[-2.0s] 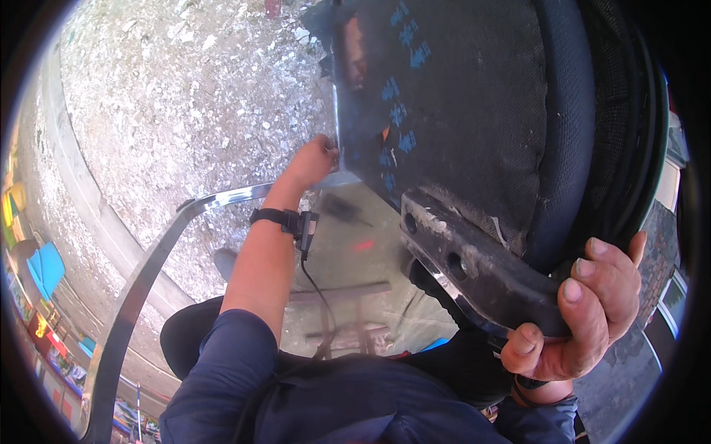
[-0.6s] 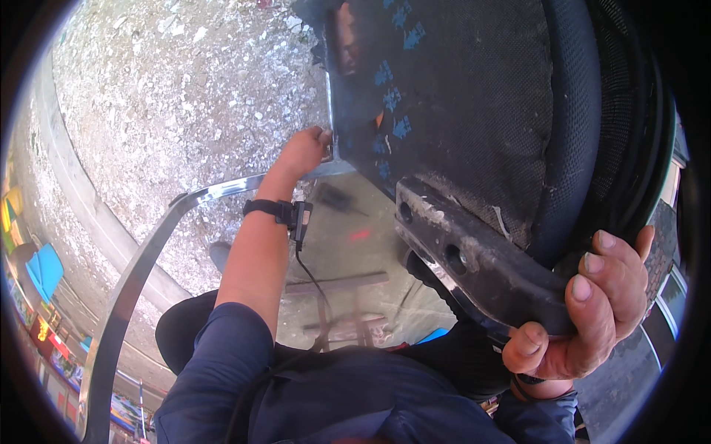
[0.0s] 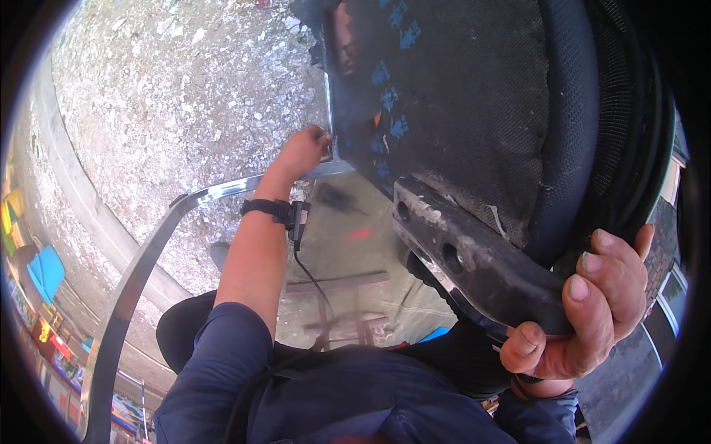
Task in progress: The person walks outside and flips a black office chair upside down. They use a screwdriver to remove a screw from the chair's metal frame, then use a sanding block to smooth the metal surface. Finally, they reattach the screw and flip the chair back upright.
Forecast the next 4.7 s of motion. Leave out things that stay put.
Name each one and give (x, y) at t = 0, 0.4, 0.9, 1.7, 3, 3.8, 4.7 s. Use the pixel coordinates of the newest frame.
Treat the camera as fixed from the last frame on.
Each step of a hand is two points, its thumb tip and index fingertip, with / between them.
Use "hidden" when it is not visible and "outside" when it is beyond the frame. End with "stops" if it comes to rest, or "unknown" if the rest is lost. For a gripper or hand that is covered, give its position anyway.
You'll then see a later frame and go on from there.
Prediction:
small metal screw: hidden hidden hidden hidden hidden (327, 139) (310, 108)
left hand: (327, 135)/(321, 144) (327, 132)/(323, 145) (327, 135)/(322, 144) (326, 136)/(320, 142) (326, 135)/(319, 143) (326, 133)/(320, 143) (302, 110)/(306, 113)

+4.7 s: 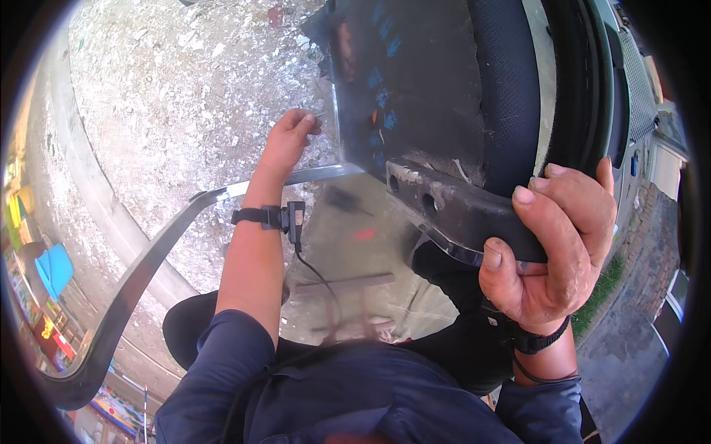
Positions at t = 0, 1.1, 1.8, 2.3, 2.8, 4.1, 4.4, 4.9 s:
black office chair with chrome frame: (450, 89) (467, 22) stops
small metal screw: (319, 115) (299, 339) (277, 328) (285, 323) (299, 323) (306, 319) (305, 309) (307, 319)
left hand: (311, 117)/(316, 120) (273, 326)/(293, 306) (249, 317)/(284, 314) (269, 332)/(291, 324) (285, 328)/(299, 320) (287, 318)/(305, 311) (294, 317)/(298, 302) (297, 331)/(289, 310)
right hand: (494, 240)/(525, 192) (323, 350)/(310, 350) (306, 338)/(292, 340) (318, 327)/(302, 321) (321, 337)/(316, 327) (325, 339)/(320, 326) (330, 323)/(322, 311) (334, 324)/(320, 316)

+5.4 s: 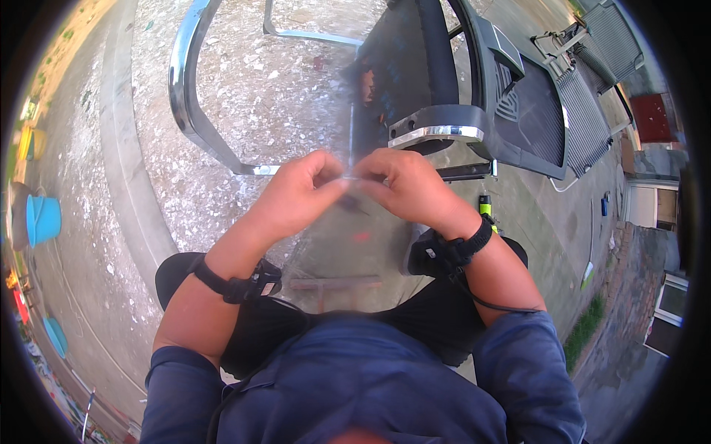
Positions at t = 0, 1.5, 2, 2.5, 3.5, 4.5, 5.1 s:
small metal screw: (350, 178) (410, 182) hidden hidden hidden hidden hidden
black folding hex key set: (349, 203) (349, 203) (349, 203) (349, 203) (351, 200) hidden (420, 220)
left hand: (341, 186)/(339, 178) (339, 199)/(333, 185) (329, 183)/(323, 169) (315, 175)/(309, 158) (339, 217)/(342, 203) (350, 222)/(346, 209) (417, 229)/(414, 217)
right hand: (364, 186)/(360, 176) (414, 190)/(412, 176) (432, 175)/(434, 160) (445, 170)/(447, 157) (515, 173)/(516, 167) (518, 174)/(519, 172) (535, 169)/(531, 162)

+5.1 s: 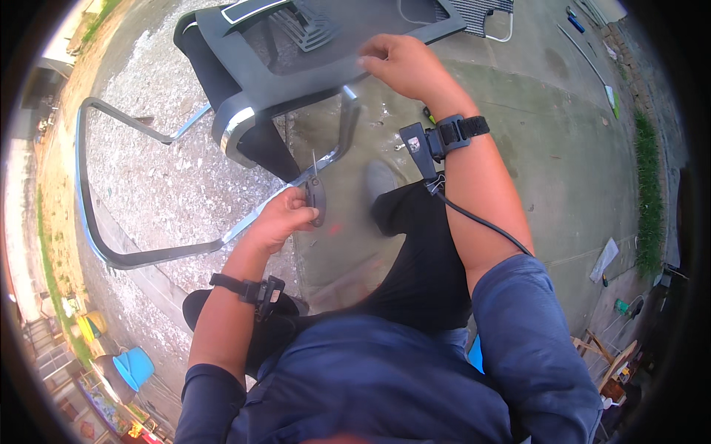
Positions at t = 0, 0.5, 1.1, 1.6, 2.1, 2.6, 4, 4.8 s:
black folding hex key set: (315, 200) (302, 146) (388, 164) (381, 144) (376, 137) stops
left hand: (313, 211)/(315, 199) (309, 156)/(316, 138) (351, 133)/(353, 137) (366, 119)/(375, 119) (364, 112)/(371, 115) stops
right hand: (363, 60)/(365, 56) (312, 128)/(305, 129) (376, 144)/(377, 155) (377, 129)/(369, 142) (378, 121)/(364, 135) (381, 118)/(363, 132) (375, 126)/(370, 137) (372, 132)/(377, 135)

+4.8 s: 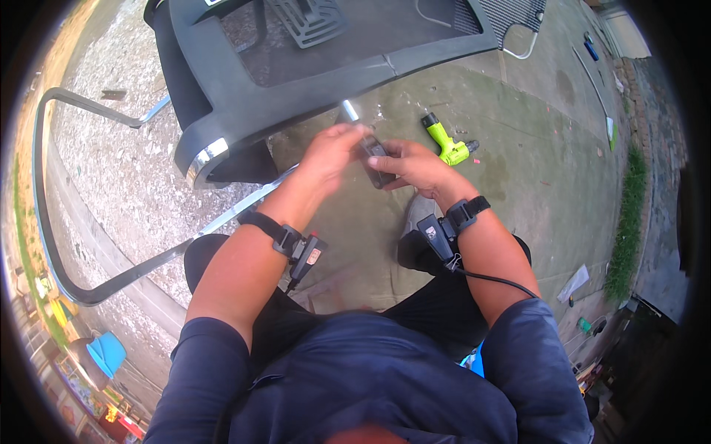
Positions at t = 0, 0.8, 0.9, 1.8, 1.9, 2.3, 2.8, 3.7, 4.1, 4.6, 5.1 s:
black folding hex key set: (377, 162) (383, 158) (383, 158) (369, 155) (371, 157) (371, 163) (376, 164) (382, 149) (385, 159) stops
right hand: (369, 160)/(371, 157) (385, 142)/(369, 155) (386, 142)/(369, 156) (355, 175)/(381, 155) (355, 167)/(374, 156) (380, 146)/(359, 158) (372, 156)/(370, 158) (372, 167)/(394, 149) (394, 137)/(384, 152) (384, 153)/(385, 162) (388, 151)/(386, 161)

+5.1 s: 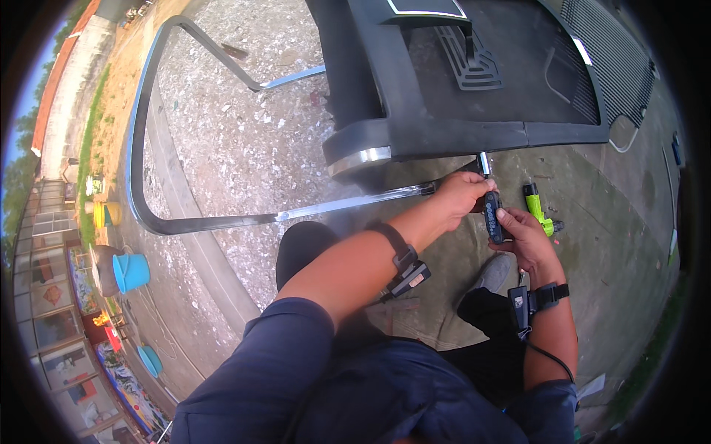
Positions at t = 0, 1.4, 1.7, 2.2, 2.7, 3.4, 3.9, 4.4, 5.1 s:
right hand: (500, 210)/(493, 217) (485, 215)/(491, 210) (487, 214)/(494, 210) (510, 197)/(502, 207) (489, 208)/(496, 204) (480, 215)/(497, 214) (494, 208)/(479, 208) (481, 216)/(491, 209) (484, 217)/(506, 209)

